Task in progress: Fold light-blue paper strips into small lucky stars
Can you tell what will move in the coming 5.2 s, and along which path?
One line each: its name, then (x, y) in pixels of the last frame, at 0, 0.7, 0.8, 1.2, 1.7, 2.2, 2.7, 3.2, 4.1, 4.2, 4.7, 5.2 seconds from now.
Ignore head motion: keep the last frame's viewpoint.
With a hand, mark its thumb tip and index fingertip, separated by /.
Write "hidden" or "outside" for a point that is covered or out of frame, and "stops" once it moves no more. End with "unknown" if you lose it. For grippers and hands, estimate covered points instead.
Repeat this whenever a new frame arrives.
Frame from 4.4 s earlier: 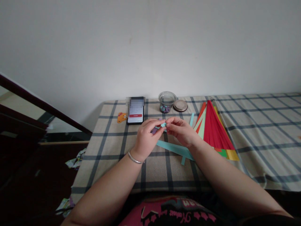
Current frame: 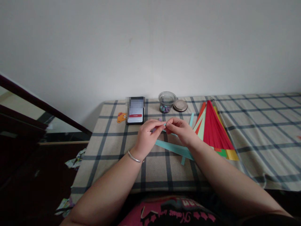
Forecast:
left hand: (164, 126)/(166, 126) (165, 125)/(164, 124) (165, 126)/(164, 124) (165, 128)/(168, 123) (164, 125)/(163, 120) (164, 125)/(162, 122) stops

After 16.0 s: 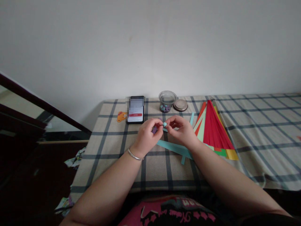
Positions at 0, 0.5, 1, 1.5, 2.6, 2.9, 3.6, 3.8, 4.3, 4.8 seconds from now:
light-blue paper lucky star: (165, 124) (164, 125) (164, 124) (176, 98) hidden hidden hidden hidden hidden hidden
light-blue paper strip: (166, 131) (166, 131) (166, 131) (166, 131) (164, 128) (162, 128) (160, 127) (160, 128) (160, 127) (164, 122)
left hand: (159, 127)/(162, 126) (159, 126)/(161, 127) (160, 125)/(162, 125) (157, 127)/(161, 121) (153, 128)/(159, 121) (152, 128)/(159, 121) (153, 127)/(157, 123) (153, 126)/(157, 124) (153, 127)/(156, 127) (158, 122)/(156, 119)
right hand: (165, 126)/(166, 126) (166, 128)/(165, 126) (165, 126)/(164, 125) (174, 100)/(176, 100) (163, 130)/(162, 128) (164, 130)/(162, 128) (162, 126)/(162, 127) (162, 127)/(162, 127) (163, 127)/(162, 128) (165, 124)/(164, 126)

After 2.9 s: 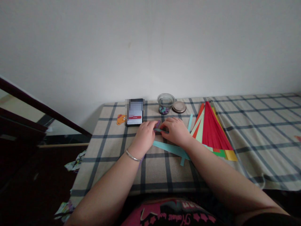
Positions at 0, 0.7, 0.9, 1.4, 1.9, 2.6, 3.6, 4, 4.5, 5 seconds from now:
light-blue paper strip: (160, 131) (159, 130) (159, 130) (159, 130) (162, 125) (165, 139) (160, 129) (161, 122) (151, 146) (149, 151)
left hand: (151, 130)/(159, 123) (152, 129)/(156, 125) (153, 128)/(156, 126) (153, 129)/(155, 129) (157, 124)/(155, 121) (153, 119)/(151, 121) (164, 131)/(162, 127) (158, 122)/(159, 122) (162, 124)/(156, 125) (157, 125)/(157, 125)
right hand: (163, 132)/(162, 130) (162, 128)/(161, 129) (161, 129)/(161, 129) (162, 129)/(162, 130) (164, 126)/(163, 128) (165, 123)/(163, 125) (167, 124)/(170, 130) (168, 124)/(170, 129) (162, 130)/(164, 131) (174, 117)/(169, 129)

